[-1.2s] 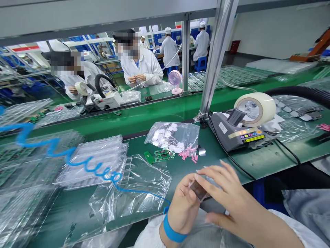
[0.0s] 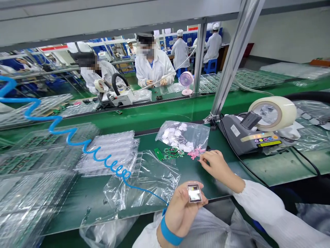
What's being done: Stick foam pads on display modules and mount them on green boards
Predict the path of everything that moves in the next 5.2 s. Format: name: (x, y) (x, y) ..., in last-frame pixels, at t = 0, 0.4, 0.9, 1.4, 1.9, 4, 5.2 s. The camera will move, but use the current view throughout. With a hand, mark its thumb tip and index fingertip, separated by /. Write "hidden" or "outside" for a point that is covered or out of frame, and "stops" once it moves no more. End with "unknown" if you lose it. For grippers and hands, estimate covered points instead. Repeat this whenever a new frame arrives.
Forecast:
dark display module in clear frame: (194, 194) (205, 199) (204, 198) (179, 193) (174, 188) (201, 179) (224, 191)
small pink strip: hidden (206, 187) (201, 187) (177, 187) (171, 182) (199, 173) (223, 183)
white square pad: hidden hidden hidden hidden hidden (211, 174) (243, 181)
green circuit board: hidden hidden hidden (170, 152) (185, 167) (190, 166) (190, 166)
left hand: (185, 188)/(200, 186) (198, 195)/(209, 193) (199, 193)/(208, 196) (173, 190)/(183, 186) (167, 185)/(177, 182) (194, 174)/(204, 173) (212, 180)/(230, 192)
right hand: (200, 161)/(202, 164) (205, 183)/(208, 190) (201, 187)/(204, 193) (173, 155)/(173, 151) (192, 166)/(194, 162) (221, 178)/(216, 181) (247, 187)/(244, 183)

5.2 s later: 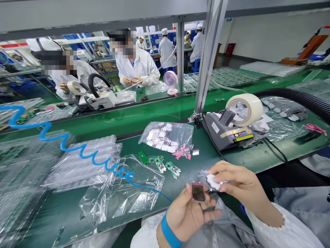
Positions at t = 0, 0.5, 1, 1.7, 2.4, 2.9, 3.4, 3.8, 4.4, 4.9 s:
dark display module in clear frame: (199, 193) (197, 196) (197, 204) (195, 193) (219, 211) (215, 186) (210, 191) (203, 186) (199, 191) (153, 183)
small pink strip: (197, 185) hidden hidden hidden hidden hidden (210, 181) (202, 178) (171, 180) (151, 181)
white square pad: (213, 181) (199, 202) (201, 205) (199, 194) (219, 209) (216, 195) (212, 201) (204, 196) hidden hidden
left hand: (188, 182)/(204, 192) (190, 184)/(206, 206) (194, 197)/(205, 202) (191, 183)/(203, 188) (213, 197)/(217, 189) (216, 183)/(212, 184) (204, 186)/(206, 187) (198, 180)/(201, 186) (195, 194)/(191, 199) (149, 185)/(151, 183)
right hand: (217, 187)/(214, 183) (209, 200)/(198, 207) (204, 220)/(195, 219) (200, 199)/(201, 209) (237, 220)/(215, 198) (243, 144)/(235, 146) (243, 169)/(246, 178) (213, 183)/(216, 194) (187, 193)/(196, 193) (174, 170)/(176, 170)

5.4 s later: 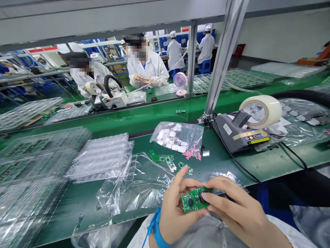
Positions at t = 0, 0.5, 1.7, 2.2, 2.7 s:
green circuit board: (196, 199) (204, 205) (146, 120) (142, 120) (135, 123)
left hand: (208, 212)/(189, 166) (220, 225)/(189, 169) (148, 114)/(146, 114) (142, 107)/(140, 107) (133, 176)/(131, 176)
right hand: (214, 207)/(201, 202) (227, 207)/(213, 210) unknown

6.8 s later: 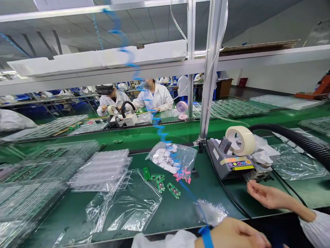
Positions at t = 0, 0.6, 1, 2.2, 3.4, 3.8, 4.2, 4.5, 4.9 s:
dark display glass: hidden (189, 206) (184, 204) (181, 189) (182, 210) (186, 207) (188, 207) (190, 205) (192, 207)
clear plastic frame: hidden (177, 221) (173, 220) (175, 198) (164, 218) (176, 226) (181, 230) (189, 224) (185, 225)
left hand: (265, 244)/(274, 246) (170, 229)/(185, 219) (167, 227)/(180, 217) (171, 198)/(181, 194) (159, 214)/(177, 217) (170, 233)/(184, 228) (176, 239)/(190, 229) (179, 237)/(190, 223) (183, 237)/(191, 219)
right hand: (256, 184)/(254, 183) (192, 208)/(194, 185) (193, 200)/(190, 206) (204, 201)/(207, 215) (191, 228)/(186, 201) (195, 203)/(196, 212) (194, 201)/(197, 212) (195, 199)/(197, 209) (200, 203)/(198, 209)

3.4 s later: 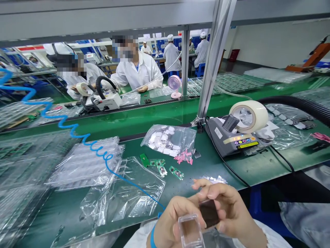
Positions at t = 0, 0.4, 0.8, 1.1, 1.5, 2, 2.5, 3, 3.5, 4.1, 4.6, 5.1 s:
dark display glass: (209, 213) (213, 207) (214, 205) (213, 201) (214, 201) (200, 189) (209, 200) (209, 201) (212, 208) (223, 218) (219, 224) (211, 213)
clear plastic frame: (190, 231) (208, 239) (212, 237) (219, 226) (215, 228) (188, 203) (196, 210) (195, 202) (198, 208) (198, 241) (193, 241) (199, 212)
left hand: (183, 229)/(205, 224) outside/(219, 237) outside/(223, 233) (212, 246)/(221, 225) (217, 246)/(220, 219) (180, 197)/(196, 195) (188, 206)/(205, 204) (187, 195)/(202, 191) (189, 200)/(208, 198) (183, 227)/(214, 234) (175, 227)/(211, 241) (191, 204)/(213, 204)
right hand: (223, 232)/(209, 197) (222, 199)/(224, 209) (219, 196)/(222, 207) (219, 192)/(220, 202) (220, 192)/(219, 200) (216, 183)/(219, 192) (213, 211)/(211, 190) (214, 208)/(216, 193) (221, 227)/(215, 200) (238, 239)/(224, 201) outside/(221, 208) (221, 230)/(217, 204)

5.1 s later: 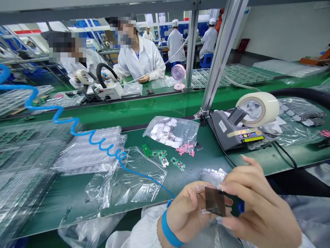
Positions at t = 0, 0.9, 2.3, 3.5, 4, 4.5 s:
dark display glass: (215, 201) (178, 185) (194, 201) hidden hidden (168, 191)
clear plastic frame: (203, 200) (178, 186) (193, 203) hidden hidden (168, 192)
small pink strip: hidden hidden (188, 190) hidden hidden (166, 183)
left hand: (194, 192)/(217, 194) (171, 181)/(181, 179) (190, 195)/(199, 196) unknown
right hand: (226, 218)/(221, 193) (198, 161)/(195, 159) (194, 182)/(196, 193) (179, 142)/(178, 138) (170, 146)/(168, 140) (183, 140)/(183, 140)

